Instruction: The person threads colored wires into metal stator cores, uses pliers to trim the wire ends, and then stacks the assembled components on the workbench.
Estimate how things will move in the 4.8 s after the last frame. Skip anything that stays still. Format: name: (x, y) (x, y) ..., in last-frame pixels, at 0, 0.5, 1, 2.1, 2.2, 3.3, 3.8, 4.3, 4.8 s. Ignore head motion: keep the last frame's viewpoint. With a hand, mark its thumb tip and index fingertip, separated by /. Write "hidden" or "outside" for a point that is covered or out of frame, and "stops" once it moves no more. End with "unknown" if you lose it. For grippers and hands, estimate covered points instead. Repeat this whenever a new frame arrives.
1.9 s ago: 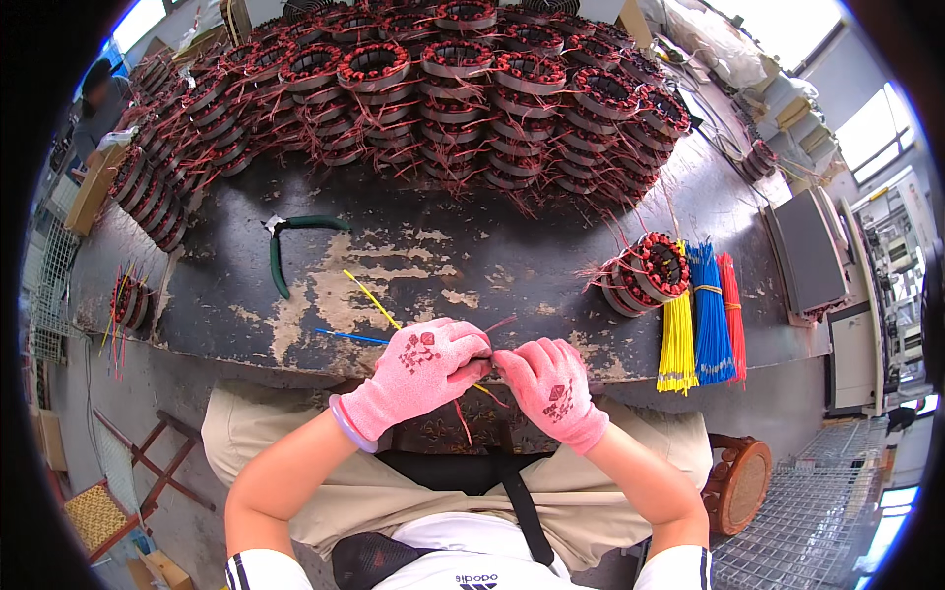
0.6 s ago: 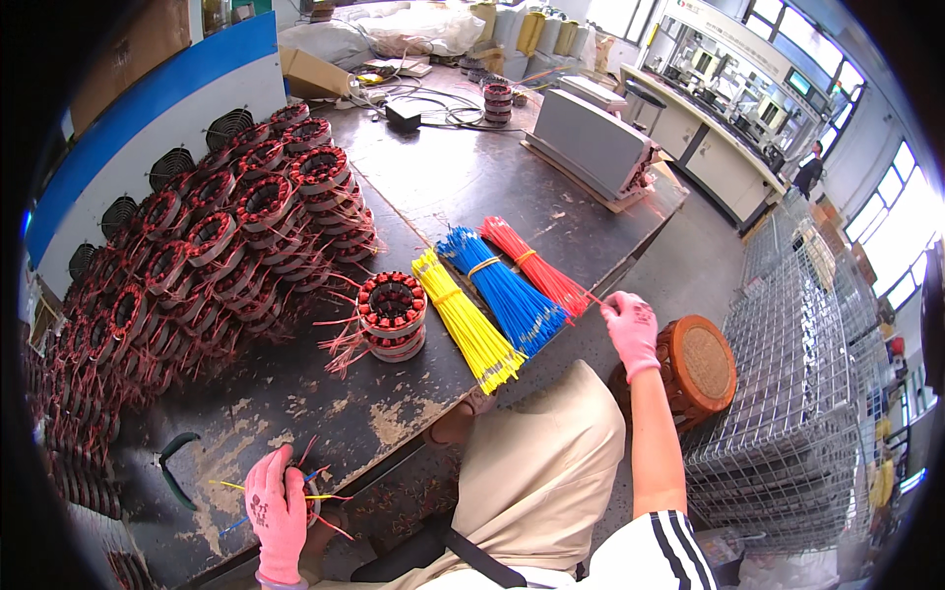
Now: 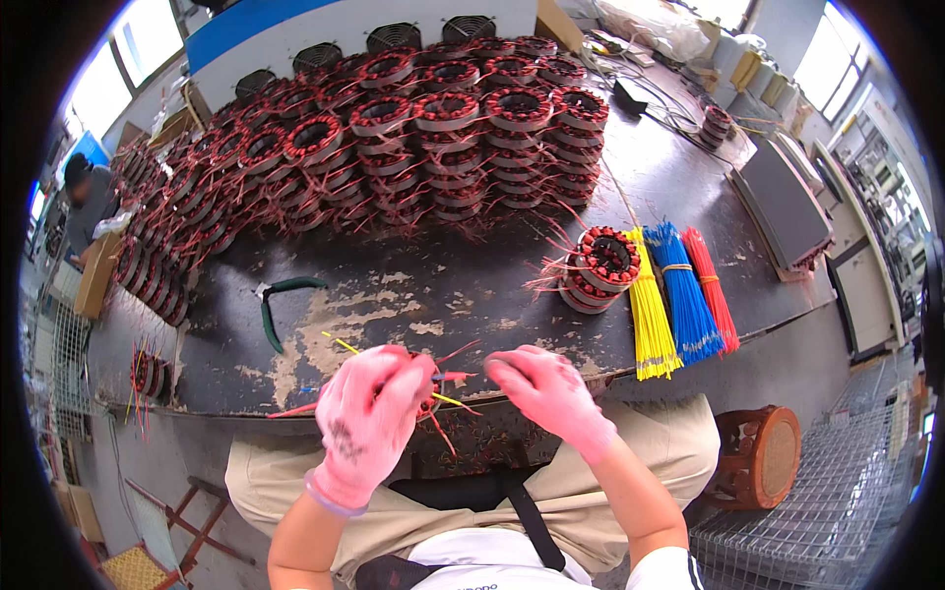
red lead wire: (354, 398) (374, 381) (369, 376) (378, 376) (378, 377) (382, 377) stops
left hand: (426, 385)/(426, 363) (433, 356)/(431, 346) (441, 368)/(442, 357) (461, 379)/(459, 364) (461, 379)/(460, 364) (461, 380)/(459, 368) stops
right hand: (492, 368)/(494, 361) (463, 362)/(460, 351) (468, 361)/(462, 348) (480, 372)/(465, 344) (481, 373)/(466, 347) (482, 369)/(483, 349) (488, 379)/(483, 361) (486, 381)/(484, 358) (484, 375)/(488, 365)

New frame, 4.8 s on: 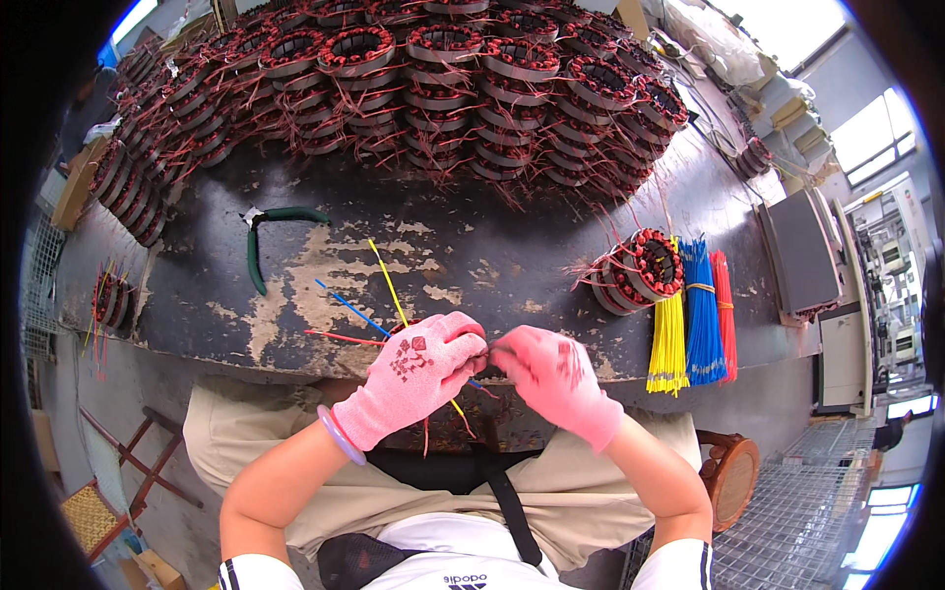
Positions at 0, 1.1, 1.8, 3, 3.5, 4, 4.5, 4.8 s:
stator core with red windings and colored leads: (422, 358) (403, 355) (402, 361) (432, 350) (434, 339) (382, 316) (378, 307) (377, 306)
green-handled cutting pliers: (266, 230) (266, 230) (266, 230) (270, 232) (315, 190) (506, 283) (495, 348) (482, 337)
red lead wire: (384, 345) (372, 342) (370, 342) hidden (396, 350) (358, 317) (365, 302) (369, 301)
left hand: (474, 366)/(475, 354) (454, 363)/(457, 353) (456, 360)/(455, 350) (460, 383)/(444, 291) (451, 381)/(431, 299) (388, 363)/(387, 284) (376, 353)/(391, 271) (375, 351)/(391, 271)
right hand: (495, 361)/(499, 349) (494, 365)/(490, 351) (488, 368)/(479, 344) (269, 263)/(326, 196) (337, 180)/(331, 214) (526, 264)/(490, 287) (511, 348)/(482, 363) (493, 338)/(468, 353)

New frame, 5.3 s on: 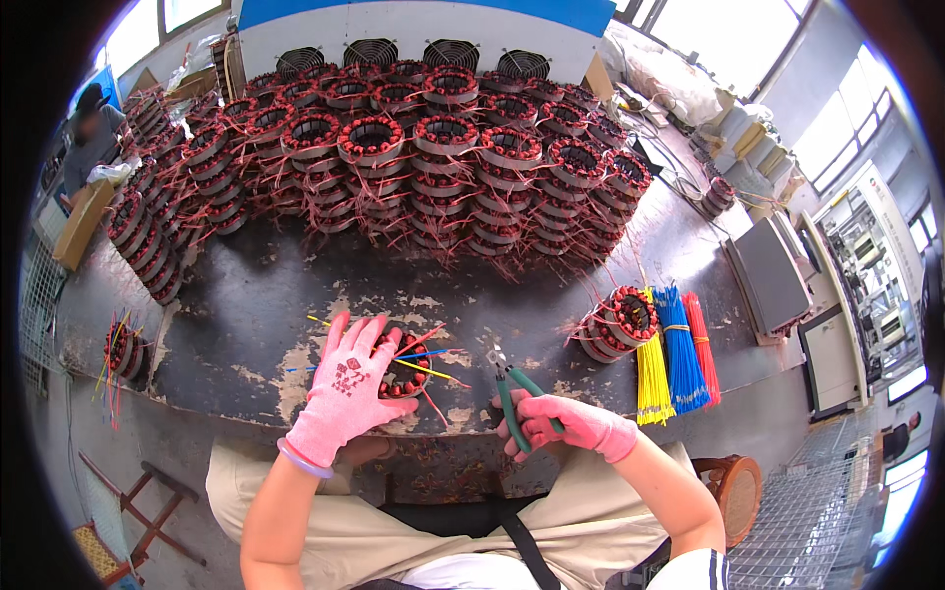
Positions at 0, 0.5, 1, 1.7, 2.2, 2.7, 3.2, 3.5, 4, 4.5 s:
stator core with red windings and colored leads: (397, 364) (397, 367) (394, 366) (394, 368) (385, 363) (387, 364) (353, 367) (250, 396) (224, 398) (213, 394)
green-handled cutting pliers: (514, 389) (491, 389) (501, 394) (488, 386) (489, 399) (484, 388) (541, 381) (368, 297) (280, 294) (280, 294)
red lead wire: (393, 357) (395, 356) (387, 357) (387, 358) (379, 371) (377, 368) (348, 369) (250, 389) (215, 382) (207, 377)
left hand: (407, 407)/(394, 333) (407, 407)/(394, 334) (413, 402)/(387, 325) (414, 401)/(384, 327) (422, 384)/(362, 339) (424, 386)/(363, 340) (386, 398)/(338, 334) (279, 425)/(243, 358) (239, 424)/(203, 365) (236, 417)/(194, 359)
right hand: (518, 400)/(493, 404) (497, 392)/(478, 405) (509, 399)/(485, 412) (495, 387)/(474, 400) (496, 397)/(471, 418) (484, 390)/(471, 406) (533, 371)/(540, 386) (375, 334)/(405, 282) (372, 459)/(343, 401) (428, 357)/(421, 316)

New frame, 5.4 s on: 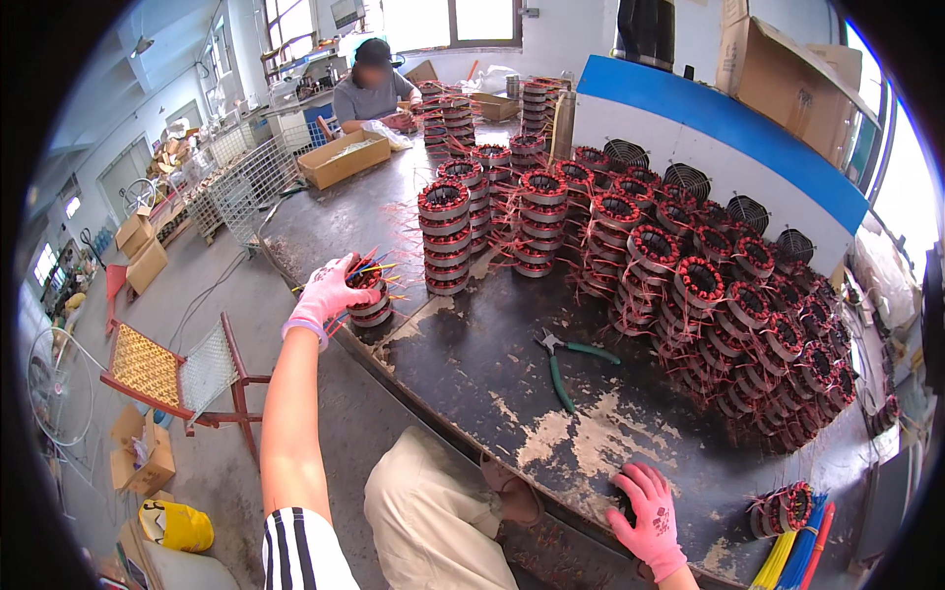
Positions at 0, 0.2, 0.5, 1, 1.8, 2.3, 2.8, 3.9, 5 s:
stator core with red windings: (796, 506) (796, 506) (796, 506) (791, 496) (642, 512) (627, 511) (648, 508) (652, 513) (638, 524)
yellow lead wire: hidden hidden hidden hidden hidden hidden hidden (763, 587) (629, 500)
left hand: (375, 297)/(350, 253) (373, 291)/(347, 253) (374, 293)/(350, 260) (428, 320)/(425, 280) (626, 556)/(651, 513) (623, 545)/(651, 519) (623, 539)/(655, 527) (621, 539)/(651, 533) (651, 508)/(673, 498)

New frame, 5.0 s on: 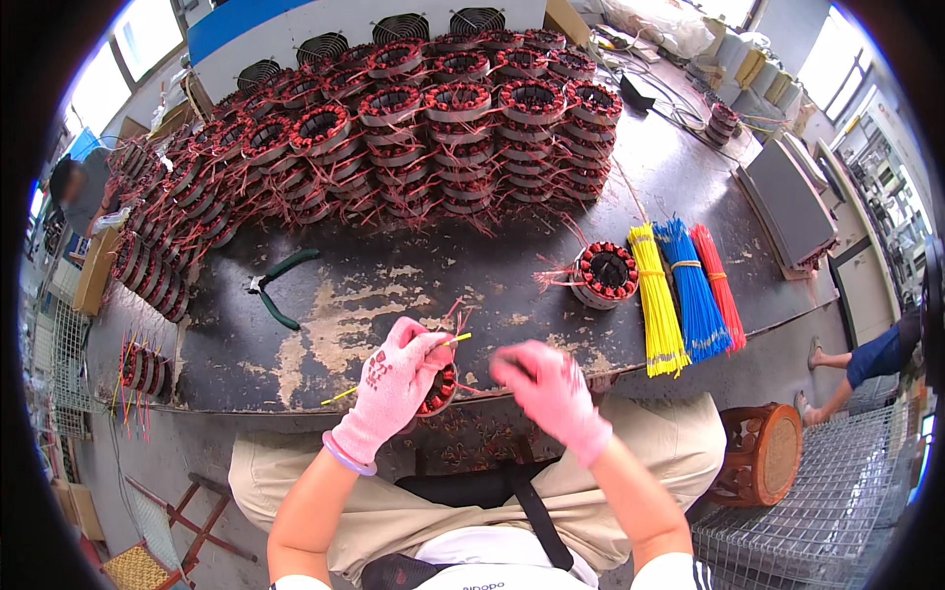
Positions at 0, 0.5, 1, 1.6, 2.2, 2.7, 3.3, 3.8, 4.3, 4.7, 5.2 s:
left hand: (435, 360)/(448, 336) (449, 352)/(453, 331) (468, 369)/(471, 353) (475, 377)/(474, 364) (473, 376)/(476, 363) (476, 376)/(475, 367) (477, 376)/(478, 364) (477, 378)/(478, 367) (478, 382)/(480, 369) (476, 383)/(473, 371) (472, 388)/(475, 375)
right hand: (489, 374)/(494, 364) (479, 350)/(476, 351) (501, 362)/(493, 349) (497, 361)/(500, 342) (501, 379)/(497, 365) (498, 362)/(506, 348) (493, 374)/(500, 362) (496, 376)/(495, 374) (496, 370)/(500, 375) (513, 388)/(516, 362) (502, 385)/(503, 380)

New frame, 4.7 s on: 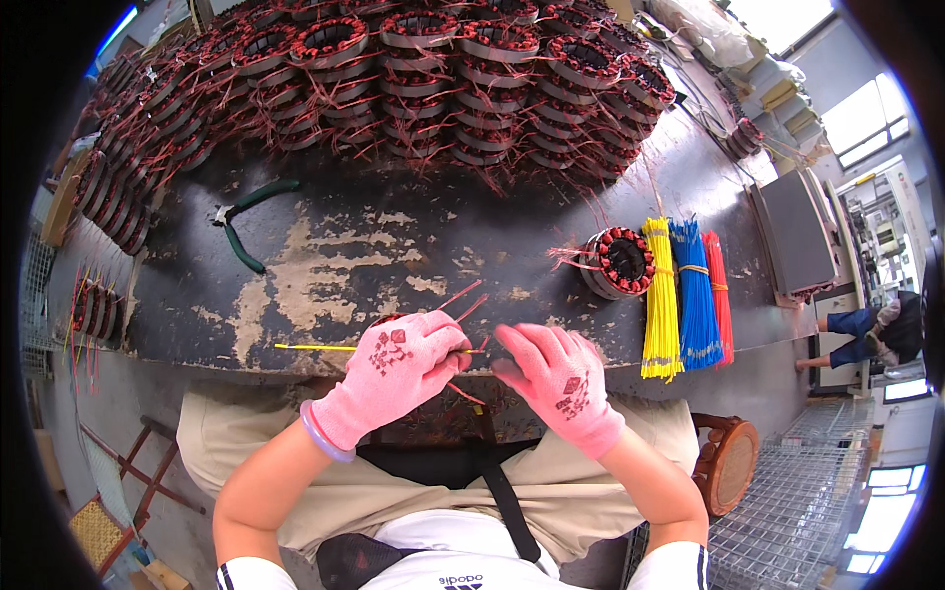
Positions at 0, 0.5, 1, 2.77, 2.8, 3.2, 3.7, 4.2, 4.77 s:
stator core with red windings: (399, 348) (397, 349) (397, 348) (397, 364) (398, 364) (412, 366) (412, 367) (416, 362) hidden
yellow lead wire: (372, 350) (369, 351) (368, 351) (386, 355) (387, 355) (393, 364) (371, 361) (376, 345) (380, 343)
blue lead wire: hidden hidden hidden hidden hidden (727, 350) (365, 348) (374, 351) (372, 351)
left hand: (459, 361)/(459, 348) (454, 365)/(459, 352) (453, 366)/(459, 353) (420, 322)/(427, 306) (422, 322)/(428, 306) (442, 344)/(442, 295) (422, 335)/(435, 313) (445, 342)/(450, 325) (460, 354)/(460, 335)
right hand: (499, 371)/(507, 343) (487, 366)/(488, 359) (483, 360)/(485, 356) (709, 345)/(712, 351) (709, 346)/(713, 351) (712, 406)/(722, 406) (459, 337)/(463, 330) (488, 348)/(490, 333) (481, 337)/(478, 323)

